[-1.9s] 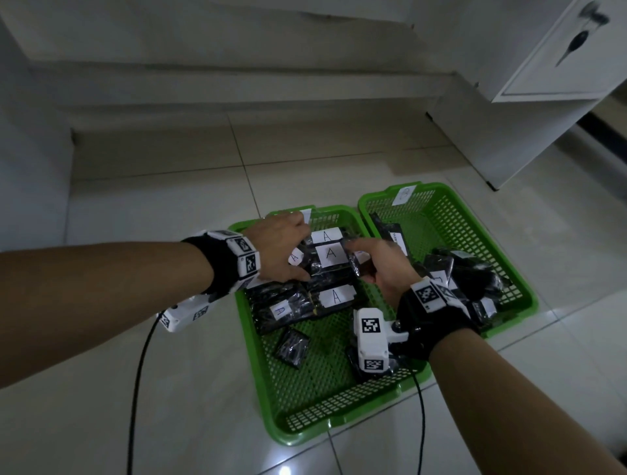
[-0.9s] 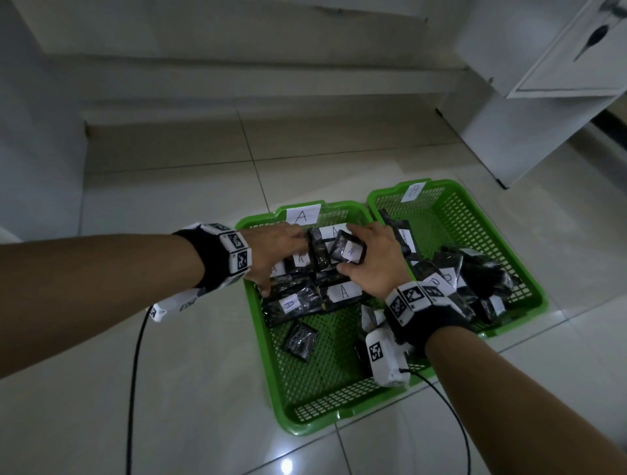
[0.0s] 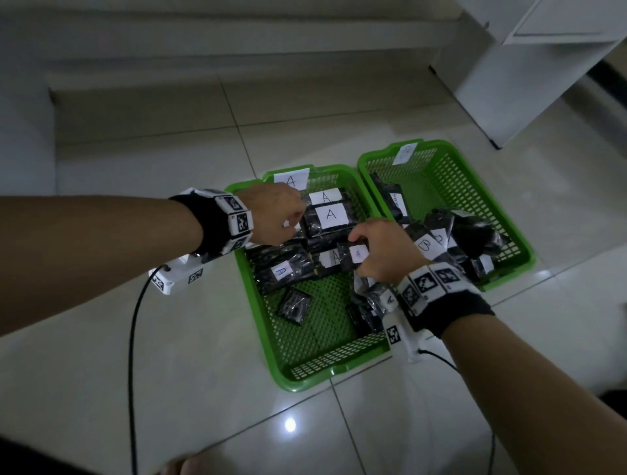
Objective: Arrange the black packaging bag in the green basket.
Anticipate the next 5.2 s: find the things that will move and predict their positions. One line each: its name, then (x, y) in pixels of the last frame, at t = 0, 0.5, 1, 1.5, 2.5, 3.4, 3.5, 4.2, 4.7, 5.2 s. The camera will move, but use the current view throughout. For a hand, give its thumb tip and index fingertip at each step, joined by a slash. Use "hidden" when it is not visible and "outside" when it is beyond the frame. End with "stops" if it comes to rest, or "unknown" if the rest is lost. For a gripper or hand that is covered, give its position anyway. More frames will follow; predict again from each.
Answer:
small black bag labelled A: (357, 255) (330, 261) stops
square black bag with bold A label: hidden hidden hidden hidden (301, 204) (277, 199) (281, 199) (313, 232) (285, 184) (288, 233)
black bag with wide A label: hidden hidden (363, 283) (360, 287) (349, 233) (323, 192) (322, 193) (327, 190) stops
black bag with wide A label: hidden hidden (389, 309) (389, 309) (389, 309) (389, 309) (389, 309) (352, 293) (339, 299) (339, 305)
left hand: (292, 228)/(289, 225) (290, 234)/(287, 234) (322, 252)/(338, 242) (330, 252)/(336, 249) (304, 187)/(309, 190) (287, 226)/(277, 190) (285, 224)/(280, 192) (316, 249)/(327, 209) (309, 214)/(281, 190) (271, 259)/(292, 226)
right hand: (360, 272)/(347, 240) (335, 284)/(328, 249) (383, 284)/(369, 273) (376, 311)/(367, 285) (375, 233)/(364, 219) (350, 195)/(336, 189) (345, 202)/(328, 198) (367, 293)/(374, 282) (355, 301)/(360, 288) (356, 294)/(356, 284)

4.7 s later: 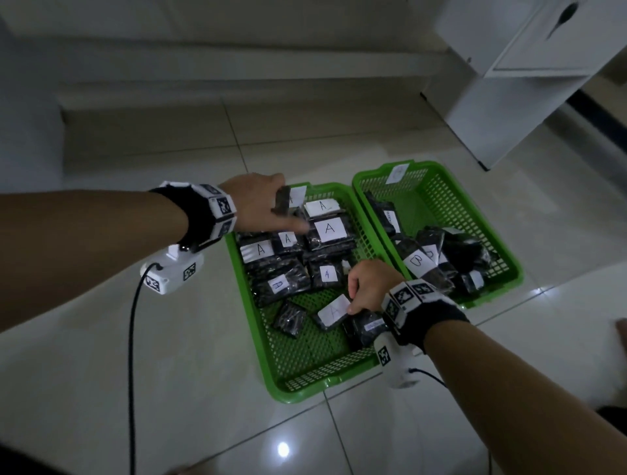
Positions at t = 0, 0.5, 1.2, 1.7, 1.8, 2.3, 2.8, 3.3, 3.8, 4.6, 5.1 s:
square black bag with bold A label: (283, 201) (286, 247) (263, 193) (268, 221) (271, 218) (303, 225) (329, 215) (319, 229) (295, 229) (293, 234) (293, 234)
black bag with wide A label: (333, 311) (333, 317) (288, 209) stops
small shiny black bag: (290, 318) (290, 318) (290, 318) (290, 318) (290, 318) (290, 318) (290, 318) (290, 318) (290, 318) (287, 326) (304, 295)
small black bag with blue A label: (367, 328) (367, 328) (367, 328) (367, 328) hidden hidden hidden hidden hidden (362, 331) (348, 290)
left hand: (306, 229)/(280, 206) (268, 272)/(289, 241) (255, 208)/(269, 189) (255, 231)/(266, 227) (259, 227)/(271, 221) (297, 249)/(309, 218) (286, 212)/(283, 195) (255, 249)/(252, 229) (272, 245)/(286, 230) (288, 325)/(308, 311) (310, 287)/(312, 280)
right hand: (350, 315)/(354, 302) (350, 308)/(351, 298) (305, 209)/(310, 205) (330, 217)/(323, 212) (332, 224)/(327, 219) (321, 226)/(321, 229) (336, 220)/(341, 200) (323, 235)/(331, 217) (299, 236)/(306, 233) (371, 331)/(365, 314) (353, 289)/(349, 282)

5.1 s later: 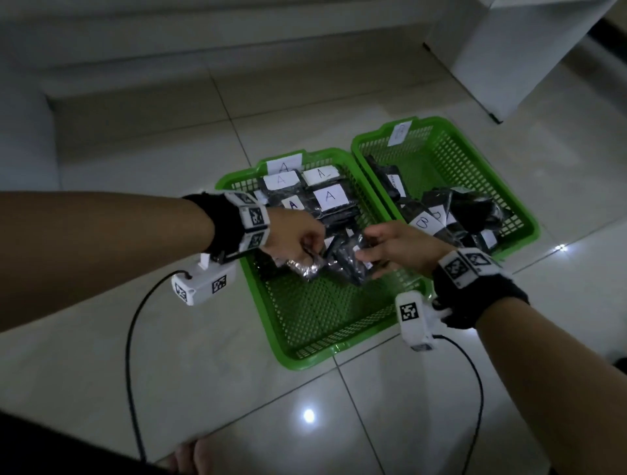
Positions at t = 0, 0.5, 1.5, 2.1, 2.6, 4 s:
small shiny black bag: (308, 265) (250, 175) (242, 189) (247, 194) hidden (250, 194)
small black bag with blue A label: (351, 257) (319, 215) (329, 206) (323, 200) (311, 200) (332, 176)
small black bag with blue A label: hidden (303, 216) (313, 207) (305, 206) (284, 207) (261, 162)
left hand: (312, 257)/(314, 249) (252, 183)/(244, 172) (231, 199)/(256, 189) (256, 201)/(253, 193) (296, 182)/(294, 179) (254, 180)/(248, 174)
right hand: (357, 256)/(352, 249) (331, 206)/(324, 213) (336, 202)/(333, 206) (327, 196)/(324, 200) (312, 195)/(312, 192) (348, 189)/(349, 180)

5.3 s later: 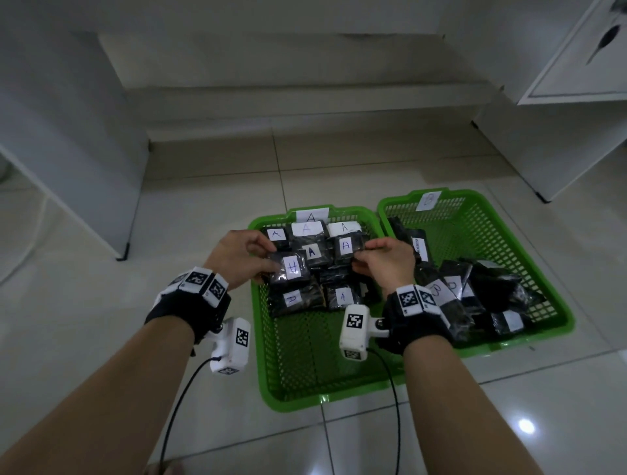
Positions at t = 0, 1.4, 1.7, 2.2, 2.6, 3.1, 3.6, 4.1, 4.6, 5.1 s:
small black bag with blue A label: (290, 267) (382, 262) (345, 290) (344, 289) (362, 261) (340, 287) (343, 293) (340, 291) stops
left hand: (276, 270)/(272, 256) (329, 289)/(340, 292) (315, 282)/(330, 286) (336, 293)/(344, 283) (349, 268)/(343, 257) (331, 285)/(334, 287) (335, 277)/(350, 287) (402, 237)/(410, 237) (406, 254)/(394, 232) (399, 260)/(383, 228)
right hand: (355, 261)/(362, 250) (399, 271)/(406, 266) (363, 297)/(368, 297) (359, 290)/(358, 286) (367, 265)/(375, 256) (350, 281)/(354, 273) (369, 261)/(364, 262) (416, 238)/(422, 246) (451, 230)/(462, 233) (450, 240)/(450, 242)

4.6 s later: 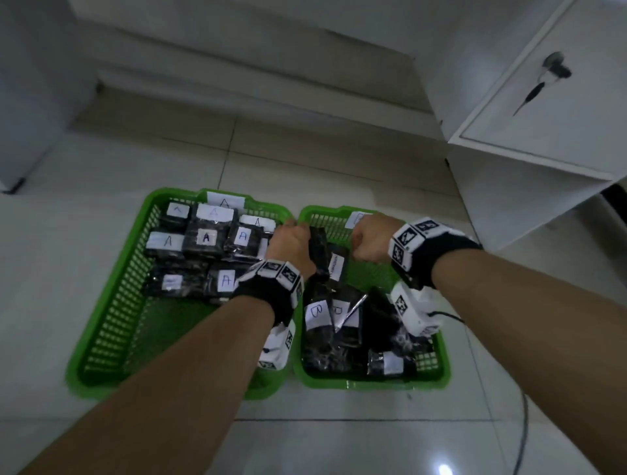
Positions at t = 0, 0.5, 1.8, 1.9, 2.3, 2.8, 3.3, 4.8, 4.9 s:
long black bag labelled B: (317, 319) (317, 319) (317, 319) (317, 319) (317, 343) (336, 312) (325, 254) (318, 236) (311, 233)
black bag labelled B: (346, 314) (346, 314) (346, 314) (346, 314) (339, 329) (368, 311) (386, 276) (363, 260) (363, 260)
left hand: (308, 266)/(305, 240) (300, 270)/(295, 233) (307, 294)/(306, 251) (310, 297)/(309, 264) (327, 358)/(314, 296) (342, 297)/(334, 286) (327, 239)/(314, 236) (323, 227)/(317, 225) (311, 221)/(304, 220)
right hand: (358, 254)/(368, 259) (357, 263)/(358, 266) (348, 328)/(343, 293) (347, 328)/(340, 284) (348, 329)/(337, 291) (379, 314)/(371, 299) (397, 296)/(403, 279) (370, 260)/(369, 251) (356, 263)/(359, 256)

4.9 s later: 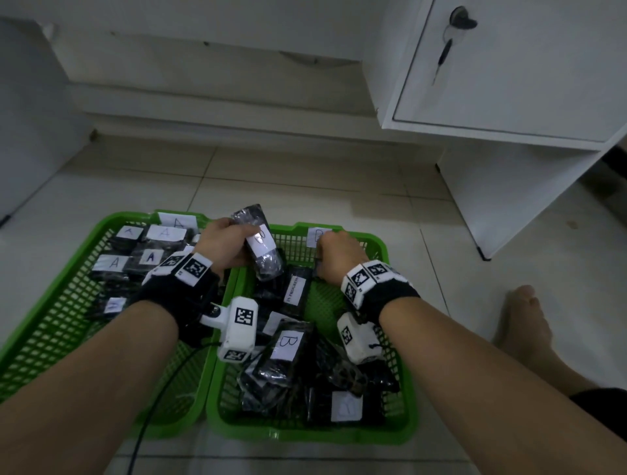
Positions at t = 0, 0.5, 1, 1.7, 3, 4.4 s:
long black bag labelled B: (260, 242) (246, 238) (264, 247) (261, 244) (266, 248) (283, 266)
long plain black bag: (268, 288) (276, 289) (322, 291) hidden (336, 318) (336, 318)
flat black bag with white label: (295, 290) (295, 290) (295, 290) (288, 296) (303, 296) (341, 279)
left hand: (254, 228)/(251, 229) (231, 231)/(244, 233) (254, 238)/(259, 241) (247, 238)/(257, 240) (252, 234)/(247, 231) (269, 264)/(275, 253)
right hand: (314, 272)/(320, 264) (265, 288)/(280, 279) (334, 326)/(333, 289) (292, 287)/(291, 272) (304, 274)/(323, 291) (336, 321)/(324, 278)

